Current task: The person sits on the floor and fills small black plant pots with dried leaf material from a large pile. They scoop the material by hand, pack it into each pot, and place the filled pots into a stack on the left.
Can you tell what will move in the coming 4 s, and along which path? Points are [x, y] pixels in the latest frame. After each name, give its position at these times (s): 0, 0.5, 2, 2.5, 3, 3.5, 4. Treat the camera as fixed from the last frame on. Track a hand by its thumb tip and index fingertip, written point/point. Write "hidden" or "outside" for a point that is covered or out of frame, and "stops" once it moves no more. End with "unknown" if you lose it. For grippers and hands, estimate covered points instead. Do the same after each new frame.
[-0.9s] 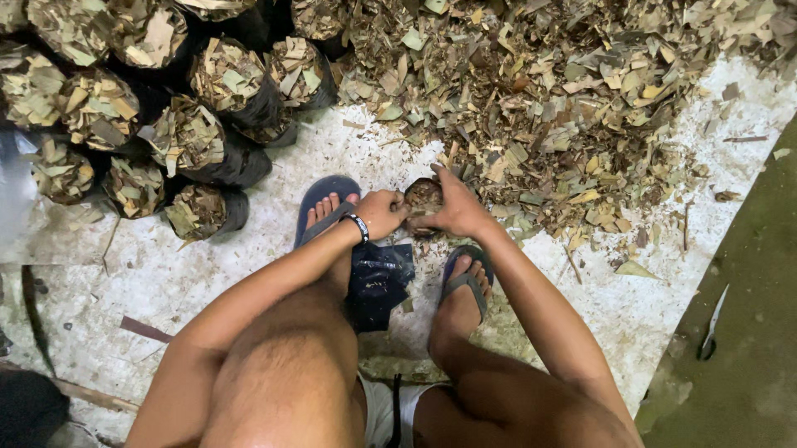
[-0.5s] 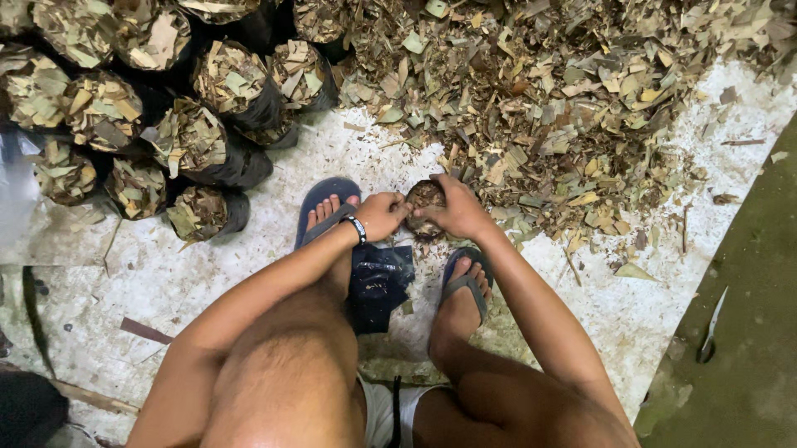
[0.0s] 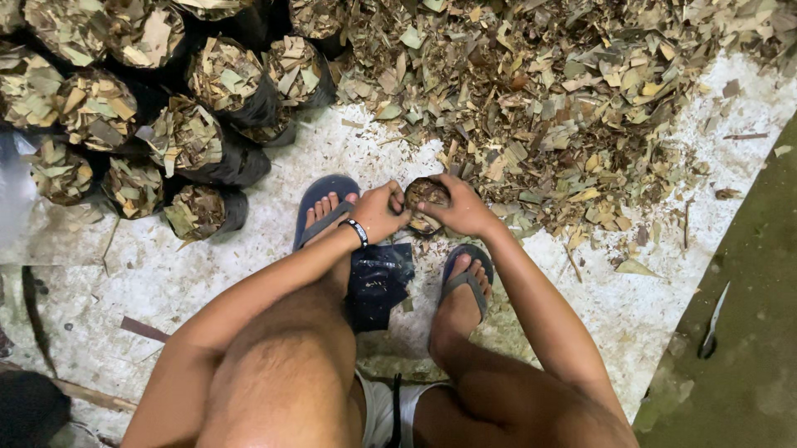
small black plastic plant pot: [426, 204] [426, 205] [427, 207] [427, 209] [428, 221] [432, 216] [430, 198]
left hand: [409, 214]/[398, 201] [407, 217]/[401, 214] [404, 216]/[402, 208] [407, 213]/[397, 210] [411, 211]/[410, 212] [422, 217]/[401, 214] [411, 193]/[401, 192]
right hand: [418, 209]/[427, 183] [416, 210]/[433, 182] [415, 215]/[431, 185] [415, 216]/[428, 186] [416, 220]/[436, 196] [424, 208]/[450, 194] [442, 192]/[468, 184]

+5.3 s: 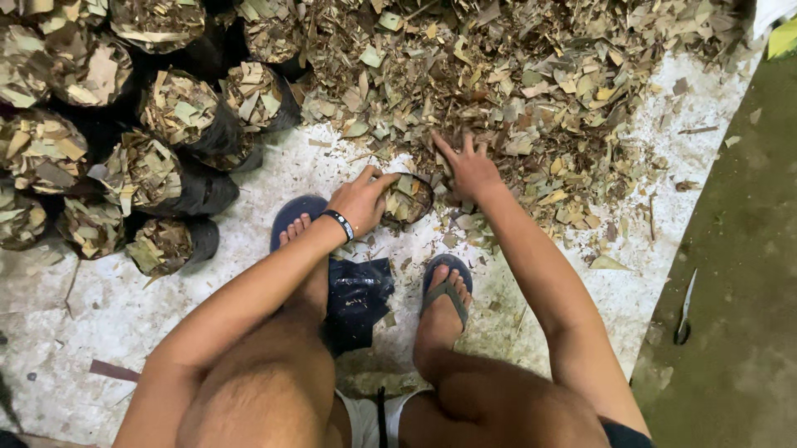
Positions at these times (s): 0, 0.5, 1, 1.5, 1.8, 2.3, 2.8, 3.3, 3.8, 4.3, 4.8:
handful of dried leaves: hidden [469, 173] [471, 161] [453, 165] [458, 169] [420, 182] [396, 188] hidden hidden hidden hidden
left hand: [382, 203]/[397, 177] [381, 201]/[399, 173] [380, 201]/[400, 172] [378, 205]/[398, 172] [383, 206]/[400, 172] [386, 204]/[401, 170] [380, 203]/[391, 172] [377, 207]/[397, 166] [380, 211]/[401, 166] [385, 212]/[396, 167] [391, 218]/[397, 165]
right hand: [452, 191]/[436, 132] [463, 182]/[465, 164] [461, 181]/[467, 141] [450, 183]/[438, 162] [455, 181]/[456, 159] [424, 181]/[426, 154] [413, 212]/[395, 183] [407, 208]/[409, 208] [427, 207]/[408, 186] [405, 210]/[393, 187] [402, 214]/[391, 185]

